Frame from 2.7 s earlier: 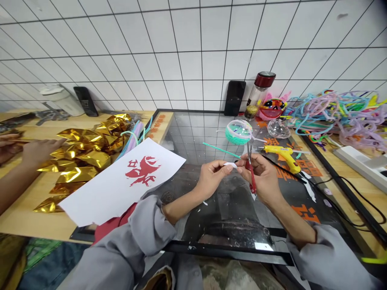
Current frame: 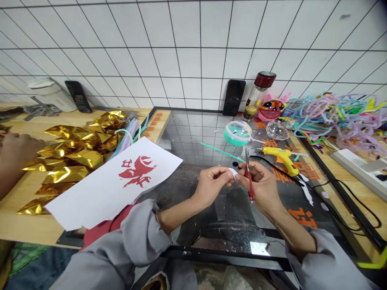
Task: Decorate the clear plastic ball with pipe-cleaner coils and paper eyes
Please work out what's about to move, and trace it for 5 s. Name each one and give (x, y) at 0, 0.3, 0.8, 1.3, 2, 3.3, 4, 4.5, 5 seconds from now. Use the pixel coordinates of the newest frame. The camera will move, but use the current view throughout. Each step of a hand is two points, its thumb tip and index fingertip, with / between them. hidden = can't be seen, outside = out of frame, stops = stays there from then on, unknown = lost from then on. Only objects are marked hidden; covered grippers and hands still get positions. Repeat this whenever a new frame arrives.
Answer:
red-handled scissors: (249, 173) (251, 174) (251, 173) (253, 175) (250, 175) (241, 180) (238, 183) stops
small white paper piece: (233, 172) (234, 174) (234, 169) (235, 173) (234, 174) (222, 160) stops
left hand: (233, 173)/(234, 176) (230, 176)/(233, 180) (233, 178)/(235, 178) (234, 173)/(235, 171) (237, 175)/(234, 175) (227, 161)/(222, 163) (229, 163)/(225, 166) stops
right hand: (232, 178)/(240, 168) (235, 177)/(242, 167) (237, 177)/(242, 168) (235, 184)/(241, 170) (235, 185)/(239, 171) (230, 180)/(226, 177) (225, 183)/(222, 176) (225, 184)/(224, 178) (226, 184)/(225, 179)

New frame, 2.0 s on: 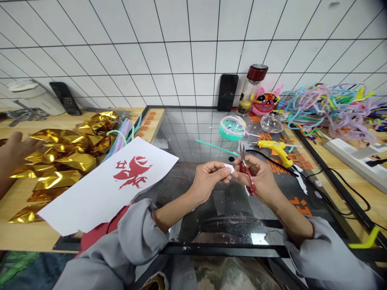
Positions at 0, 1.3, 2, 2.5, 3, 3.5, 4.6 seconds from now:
red-handled scissors: (246, 168) (237, 173) (234, 177) (234, 176) (235, 177) (235, 177) (237, 178)
small white paper piece: (230, 168) (217, 155) (218, 156) (218, 157) stops
left hand: (233, 170)/(229, 170) (221, 156)/(217, 159) (224, 158)/(221, 162) stops
right hand: (230, 179)/(234, 165) (225, 175)/(223, 172) (221, 178)/(218, 171) (221, 179)/(220, 173) (222, 179)/(222, 174) (222, 178)/(223, 176) (225, 181)/(228, 183)

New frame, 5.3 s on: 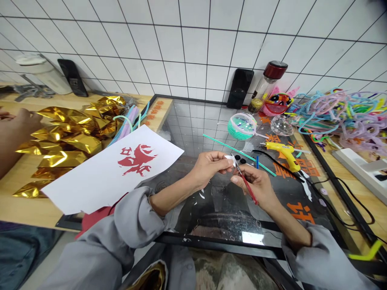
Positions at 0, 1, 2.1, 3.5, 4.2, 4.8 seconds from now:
red-handled scissors: (244, 178) (245, 179) (244, 180) (241, 184) (238, 168) (255, 152)
small white paper piece: (230, 160) (232, 161) (232, 167) (229, 175) (220, 150) (227, 149)
left hand: (237, 161)/(231, 164) (236, 161)/(230, 166) (236, 166)/(230, 170) (231, 176)/(226, 177) (224, 149)/(218, 154) (229, 149)/(229, 151)
right hand: (231, 179)/(230, 178) (232, 181)/(235, 184) (232, 185)/(235, 185) (231, 192)/(233, 189) (236, 169)/(230, 163) (252, 154)/(249, 149)

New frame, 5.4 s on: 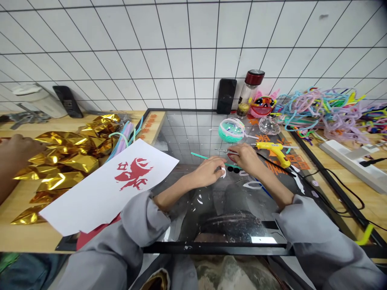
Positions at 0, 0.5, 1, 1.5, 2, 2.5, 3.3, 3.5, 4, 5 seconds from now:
clear plastic ball with green coils and pink ears: (232, 130) (232, 130) (231, 131) (232, 146) (233, 150) (232, 148) (234, 151) stops
small white paper piece: (223, 172) (212, 123) (217, 126) (214, 147) (216, 153) (216, 152) (217, 155) (216, 156) (216, 157) (212, 151)
straight green pipe cleaner: (227, 164) (236, 168) stops
left hand: (223, 173)/(225, 175) (213, 122)/(211, 126) (221, 125)/(218, 126) (215, 145)/(213, 148) (218, 151)/(217, 151) (218, 152)/(215, 153) (220, 154)/(217, 155) (219, 155)/(216, 156) (219, 156)/(216, 158) (213, 150)/(212, 152)
right hand: (232, 155)/(226, 153) (253, 127)/(249, 132) (241, 124)/(239, 135) (243, 147)/(242, 141) (243, 158)/(245, 142) (243, 157)/(244, 142) (245, 159)/(248, 144) (244, 161)/(247, 146) (245, 159)/(246, 148) (260, 152)/(260, 148)

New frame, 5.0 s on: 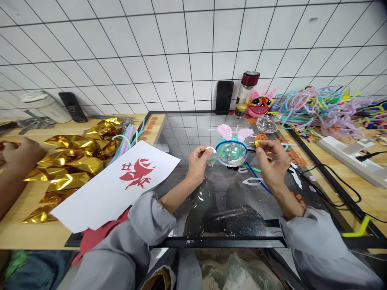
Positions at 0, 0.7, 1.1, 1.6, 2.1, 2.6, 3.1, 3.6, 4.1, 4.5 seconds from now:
small white paper piece: (211, 149) (225, 158) (227, 159) (227, 159) (225, 162) (230, 164) (228, 163) (226, 161) (230, 161) (242, 151)
left hand: (213, 149)/(211, 150) (228, 161)/(221, 156) (224, 158)/(227, 161) (227, 160)/(227, 160) (225, 161)/(224, 163) (226, 163)/(225, 169) (219, 155)/(223, 169) (223, 161)/(224, 166) (221, 161)/(224, 168) (209, 151)/(206, 155)
right hand: (257, 149)/(257, 145) (231, 160)/(229, 162) (236, 163)/(229, 162) (234, 163)/(228, 162) (229, 167)/(225, 166) (234, 161)/(233, 172) (238, 168)/(230, 165) (237, 164)/(233, 160) (236, 161)/(237, 166) (248, 154)/(250, 157)

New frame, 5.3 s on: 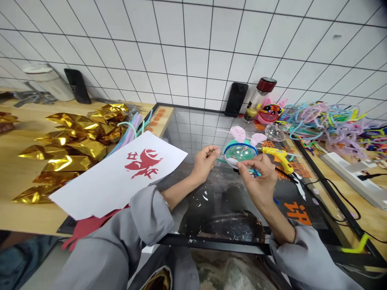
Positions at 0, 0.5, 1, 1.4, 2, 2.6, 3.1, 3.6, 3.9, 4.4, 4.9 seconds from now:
small white paper piece: (233, 162) (231, 162) (229, 159) (232, 164) (237, 164) (261, 152) (247, 153) (239, 160) (236, 160) (236, 161) (246, 155)
yellow hot glue gun: (279, 157) (279, 157) (277, 156) (275, 155) (309, 143) (275, 155) (271, 156) (292, 151) (284, 156) (278, 157) (278, 157)
left hand: (222, 149)/(219, 151) (230, 162)/(228, 165) (230, 158)/(225, 162) (234, 163)/(229, 167) (240, 164)/(234, 168) (265, 153)/(249, 158) (256, 154)/(243, 161) (240, 160)/(234, 162) (234, 160)/(230, 163) (235, 161)/(229, 165) (226, 152)/(221, 145)
right hand: (239, 164)/(239, 167) (236, 164)/(234, 168) (276, 157)/(287, 159) (273, 158)/(280, 162) (293, 151)/(298, 151) (258, 162)/(268, 159) (254, 166)/(264, 166) (284, 154)/(286, 159) (280, 159)/(288, 161) (244, 166)/(241, 166) (252, 159)/(253, 165)

